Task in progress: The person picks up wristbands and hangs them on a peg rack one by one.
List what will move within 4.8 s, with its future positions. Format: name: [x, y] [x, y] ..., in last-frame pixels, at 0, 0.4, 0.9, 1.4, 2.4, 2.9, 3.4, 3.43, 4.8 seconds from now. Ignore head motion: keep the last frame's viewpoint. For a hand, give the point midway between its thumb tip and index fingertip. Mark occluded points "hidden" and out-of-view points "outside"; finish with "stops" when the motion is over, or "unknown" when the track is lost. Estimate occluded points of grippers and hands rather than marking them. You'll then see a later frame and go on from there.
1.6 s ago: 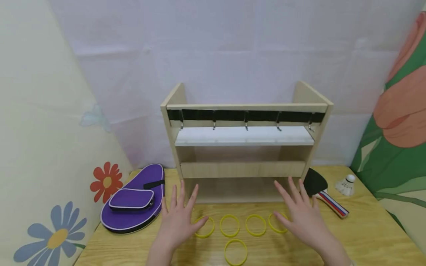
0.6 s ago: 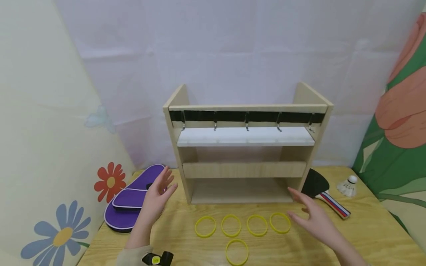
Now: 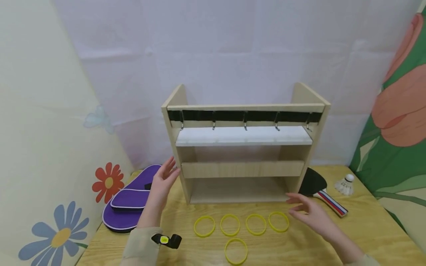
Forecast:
yellow silicone wristband: [279, 222] [279, 222] [279, 222] [279, 222] [278, 222] [279, 222] [278, 215] [278, 215] [257, 192]
left hand: [163, 162] [169, 158] [173, 158] stops
right hand: [271, 201] [270, 204] [270, 210] [270, 213] [270, 217] [272, 215] [271, 209] [271, 209] [252, 185]

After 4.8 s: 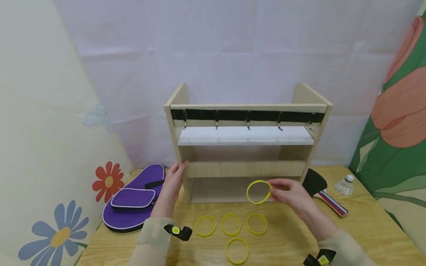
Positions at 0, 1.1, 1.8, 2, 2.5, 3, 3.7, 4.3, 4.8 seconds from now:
yellow silicone wristband: [259, 192] [235, 169] [216, 153] [210, 151] [197, 141] [192, 135] [190, 137] stops
right hand: [253, 185] [232, 167] [214, 153] [209, 152] [197, 145] [190, 140] [188, 142] [186, 144] [188, 147]

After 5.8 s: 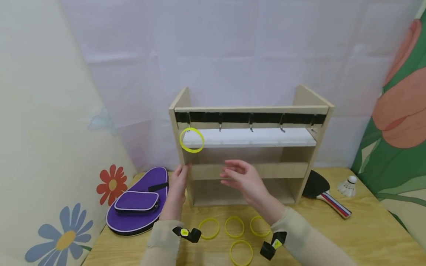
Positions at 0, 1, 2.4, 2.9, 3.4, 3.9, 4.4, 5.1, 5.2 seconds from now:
yellow silicone wristband: [260, 226] [260, 226] [260, 226] [260, 226] [261, 224] [261, 224] [260, 217] [259, 206] [259, 203]
right hand: [211, 166] [236, 192] [253, 212] [252, 216] [253, 219] [254, 218] [253, 214] [253, 203] [253, 200]

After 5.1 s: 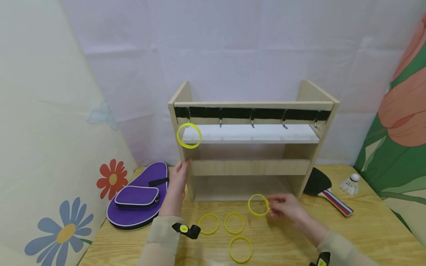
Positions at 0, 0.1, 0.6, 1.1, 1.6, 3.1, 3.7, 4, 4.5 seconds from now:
yellow silicone wristband: [259, 205] [259, 202] [258, 190] [255, 184] [251, 179] [237, 158] [233, 143] [230, 136] [228, 130]
right hand: [253, 200] [253, 197] [253, 186] [250, 181] [248, 176] [233, 153] [229, 143] [227, 138] [224, 136]

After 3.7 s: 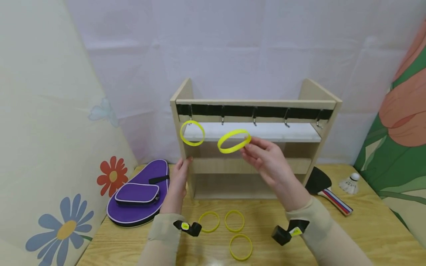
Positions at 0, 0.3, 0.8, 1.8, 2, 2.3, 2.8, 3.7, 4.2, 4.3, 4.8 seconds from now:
yellow silicone wristband: [234, 141] [232, 134] [230, 129] [225, 132] stops
right hand: [231, 141] [229, 137] [225, 134] [219, 139] [219, 139] [219, 140] [222, 150] [226, 179] [229, 191] [229, 193] [230, 204]

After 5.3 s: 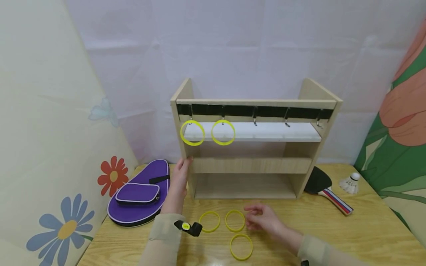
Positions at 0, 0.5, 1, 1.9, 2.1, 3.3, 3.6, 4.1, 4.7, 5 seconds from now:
yellow silicone wristband: [242, 247] [242, 247] [242, 247] [241, 247] [242, 246] [250, 212] [253, 200] [255, 185] [258, 168] [258, 156]
right hand: [231, 211] [231, 220] [230, 228] [232, 234] [233, 232] [244, 203] [247, 193] [251, 179] [254, 162] [254, 153]

